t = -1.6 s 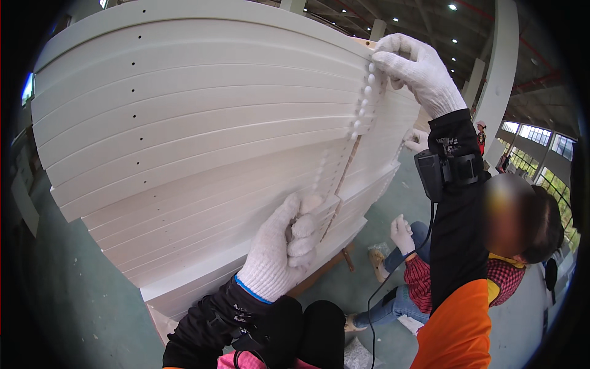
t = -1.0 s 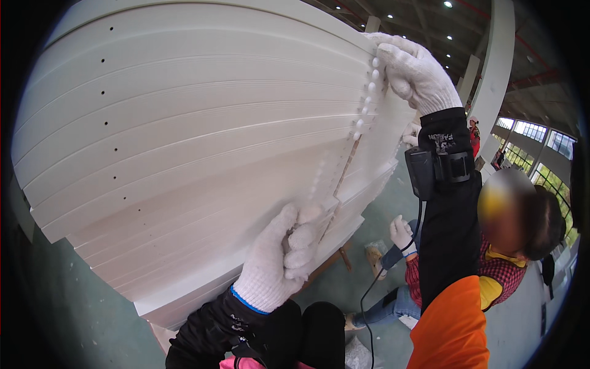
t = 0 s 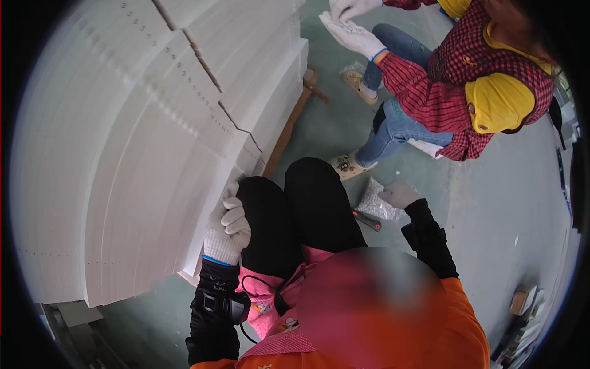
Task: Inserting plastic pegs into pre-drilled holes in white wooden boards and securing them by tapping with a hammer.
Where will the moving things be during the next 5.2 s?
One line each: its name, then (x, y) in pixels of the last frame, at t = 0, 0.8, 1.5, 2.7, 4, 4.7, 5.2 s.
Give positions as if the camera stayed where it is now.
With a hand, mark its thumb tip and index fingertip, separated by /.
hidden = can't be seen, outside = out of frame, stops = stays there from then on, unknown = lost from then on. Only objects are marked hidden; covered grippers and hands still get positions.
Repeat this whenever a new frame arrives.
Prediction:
claw hammer with orange band: (363, 218) (334, 211) (333, 156) hidden hidden hidden hidden
left hand: (228, 193)/(236, 184) (237, 207)/(239, 203) (245, 198)/(245, 195) unknown
right hand: (381, 195)/(387, 195) (345, 213)/(348, 210) (340, 164)/(345, 165) unknown

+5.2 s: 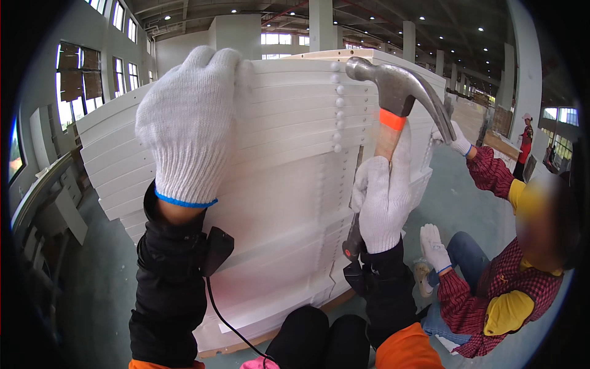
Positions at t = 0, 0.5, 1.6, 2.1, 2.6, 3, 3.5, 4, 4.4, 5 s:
claw hammer with orange band: (388, 135) (379, 150) (416, 190) (407, 181) (377, 157) (397, 192) (368, 166) (415, 205) (374, 183) (395, 222)
right hand: (379, 161)/(399, 124) (390, 184)/(419, 148) (390, 211)/(428, 175) (380, 194)/(405, 160) (370, 189)/(396, 153) (371, 206)/(398, 174) (371, 199)/(399, 171) (386, 213)/(422, 184) (369, 205)/(398, 173) (375, 228)/(401, 196)

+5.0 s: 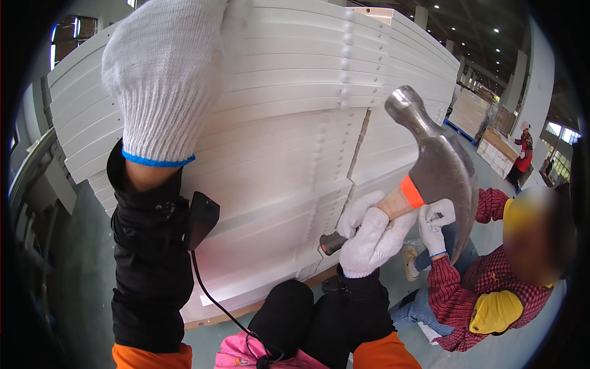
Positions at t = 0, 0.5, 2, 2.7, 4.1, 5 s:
claw hammer with orange band: (404, 198) (374, 174) (381, 140) (371, 179) (394, 84) (373, 340)
left hand: outside/(225, 2) outside/(229, 2) (259, 3)/outside (265, 11)/outside (219, 16)/(225, 1) (194, 15)/outside
right hand: (381, 203)/(412, 170) (360, 202)/(390, 175) (372, 172)/(393, 141) (352, 197)/(366, 176) (384, 111)/(388, 87) (371, 346)/(366, 348)

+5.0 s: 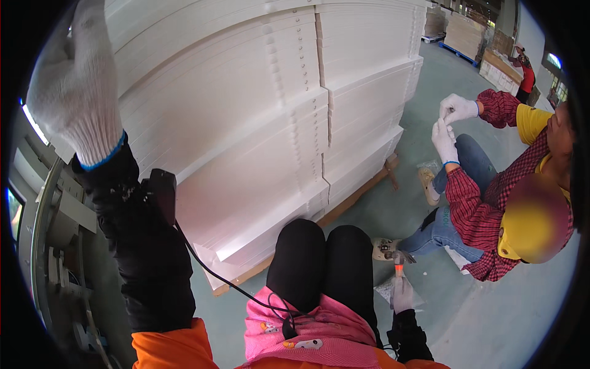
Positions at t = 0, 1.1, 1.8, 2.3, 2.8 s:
claw hammer with orange band: (399, 272) (354, 262) (366, 258) hidden hidden
right hand: (398, 280)/(393, 282) (354, 269)/(360, 265) (308, 268)/(307, 261) (325, 278)/(326, 286) (228, 302)/(232, 304)

